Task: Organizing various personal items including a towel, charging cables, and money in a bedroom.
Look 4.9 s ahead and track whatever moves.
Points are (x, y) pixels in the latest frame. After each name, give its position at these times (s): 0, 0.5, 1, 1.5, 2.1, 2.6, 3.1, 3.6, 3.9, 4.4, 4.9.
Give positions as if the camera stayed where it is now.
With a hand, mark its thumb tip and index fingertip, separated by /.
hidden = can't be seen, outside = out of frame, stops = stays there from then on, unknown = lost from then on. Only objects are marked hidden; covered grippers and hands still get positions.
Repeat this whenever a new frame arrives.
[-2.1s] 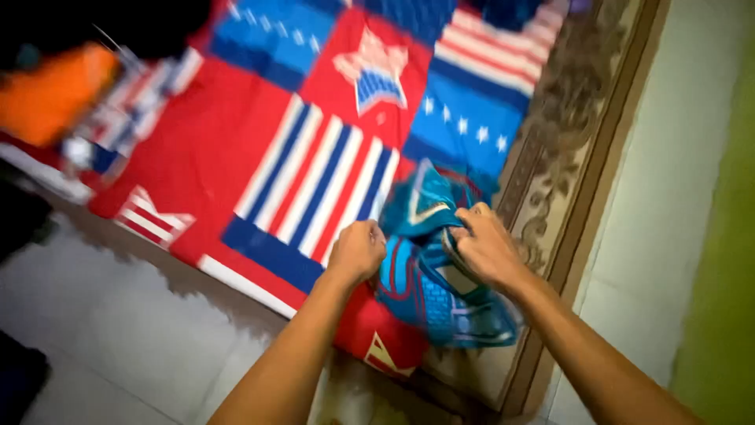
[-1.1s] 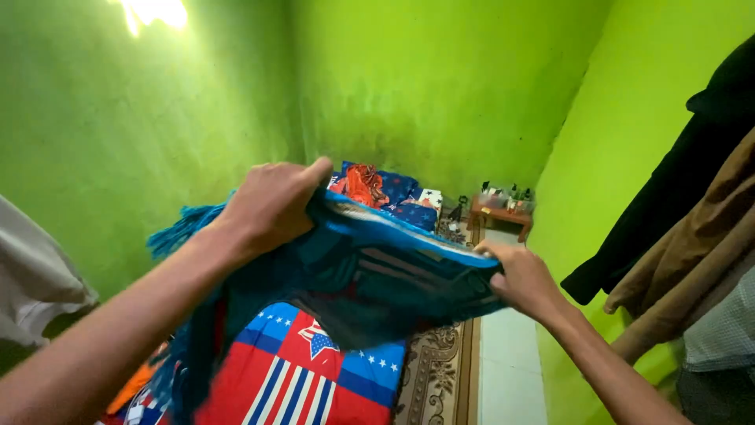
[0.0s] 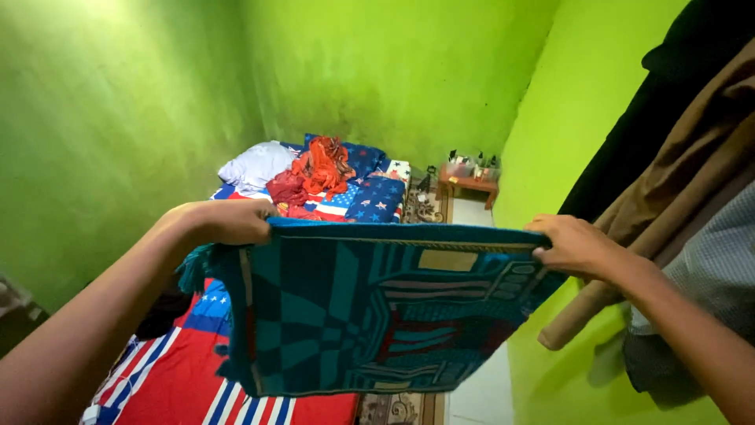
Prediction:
teal patterned fringed towel: (377, 307) (399, 298) (385, 349) (417, 344) (458, 359) (448, 384) (464, 368) (467, 381) (453, 397) (427, 360) (413, 352)
left hand: (259, 240)/(261, 244) (356, 215)/(377, 208) (382, 243)/(369, 247) (420, 254)/(400, 240) (382, 271)/(367, 274) (417, 357)/(402, 251) (418, 324)/(404, 262) (442, 386)/(456, 297) (388, 353)/(399, 349) (394, 318)/(395, 314) (390, 377)/(391, 371)
right hand: (538, 251)/(526, 239) (434, 223)/(438, 212) (419, 295)/(431, 282) (448, 250)/(437, 238) (508, 314)/(502, 313) (480, 338)/(446, 325) (498, 330)/(458, 255) (518, 331)/(511, 322) (510, 380)/(497, 356) (460, 341)/(460, 327) (442, 387)/(440, 373)

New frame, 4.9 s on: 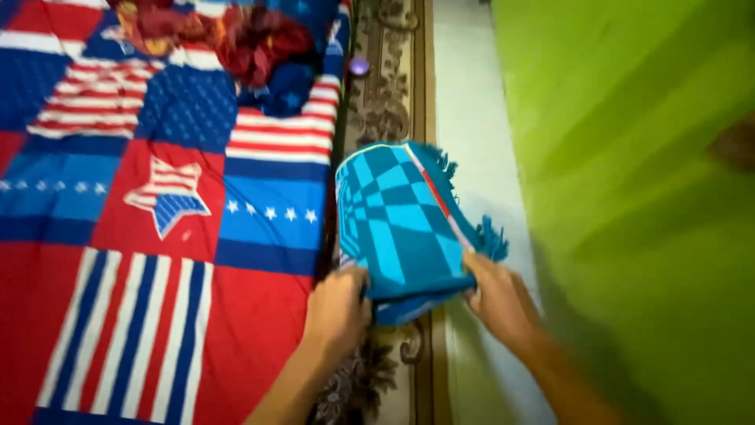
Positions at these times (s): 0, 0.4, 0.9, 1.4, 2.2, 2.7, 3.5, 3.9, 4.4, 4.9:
teal patterned fringed towel: (403, 230) (388, 296) (389, 290) (388, 286) (383, 274) hidden hidden hidden hidden hidden
left hand: (364, 297)/(363, 285) (355, 373)/(356, 363) (351, 261)/(347, 258) (359, 314)/(350, 310) (325, 230)/(326, 245) unknown
right hand: (468, 284)/(461, 258) (429, 378)/(423, 355) (437, 283)/(454, 245) (410, 318)/(430, 315) (415, 254)/(431, 266) unknown

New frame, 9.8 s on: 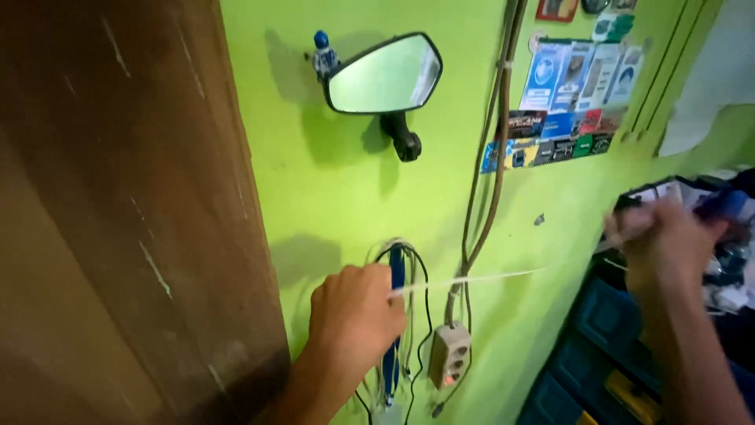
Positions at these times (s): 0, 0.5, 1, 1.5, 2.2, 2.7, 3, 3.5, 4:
thick white charging cable: (484, 279) (405, 312) (396, 262) (386, 285) (403, 256) stops
chunky white charger plug: hidden hidden (381, 249) (371, 255) (384, 270) (634, 379) outside outside outside
left hand: (390, 305)/(380, 309) (413, 219)/(408, 211) (405, 237)/(400, 231) (392, 231)/(381, 226) (412, 241)/(404, 227) (655, 311)/(656, 342) outside outside outside
right hand: (661, 202)/(646, 209) (475, 280)/(467, 274) (416, 237)/(419, 227) (412, 235)/(414, 225) (426, 245)/(433, 223) (698, 347)/(706, 315) outside outside outside

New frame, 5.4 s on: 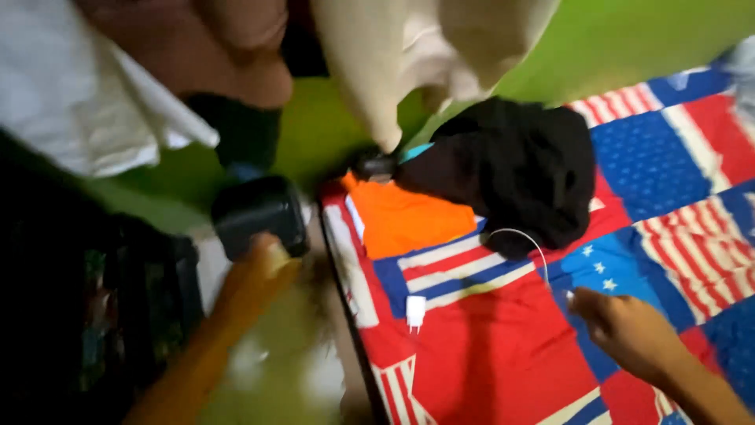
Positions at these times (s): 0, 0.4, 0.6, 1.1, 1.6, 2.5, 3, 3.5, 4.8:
thin white charging cable: (533, 246) (457, 278) (459, 293) (611, 362) hidden hidden hidden hidden hidden
chunky white charger plug: (276, 254) (396, 288) (399, 287) (410, 294) stops
left hand: (384, 300)/(374, 266) (404, 297)/(388, 274) (409, 295)/(390, 270) (555, 272)/(547, 238) unknown
right hand: (567, 320)/(559, 302) (451, 319)/(434, 328) (448, 355)/(428, 354) outside unknown

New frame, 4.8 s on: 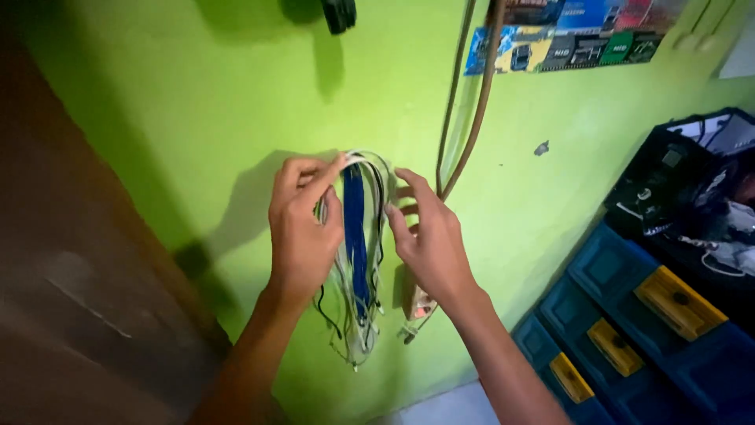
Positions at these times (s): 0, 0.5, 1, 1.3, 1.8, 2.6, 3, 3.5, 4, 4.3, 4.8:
thin white charging cable: (360, 155) (345, 172) (348, 163) (348, 163) hidden hidden hidden hidden hidden hidden hidden
left hand: (331, 191)/(341, 152) (332, 168)/(326, 145) (331, 194)/(321, 146) (578, 234)/(586, 202) outside outside outside outside outside outside outside
right hand: (388, 210)/(401, 173) (370, 197)/(376, 198) (376, 211)/(386, 201) (549, 251)/(580, 205) outside outside outside outside outside outside outside

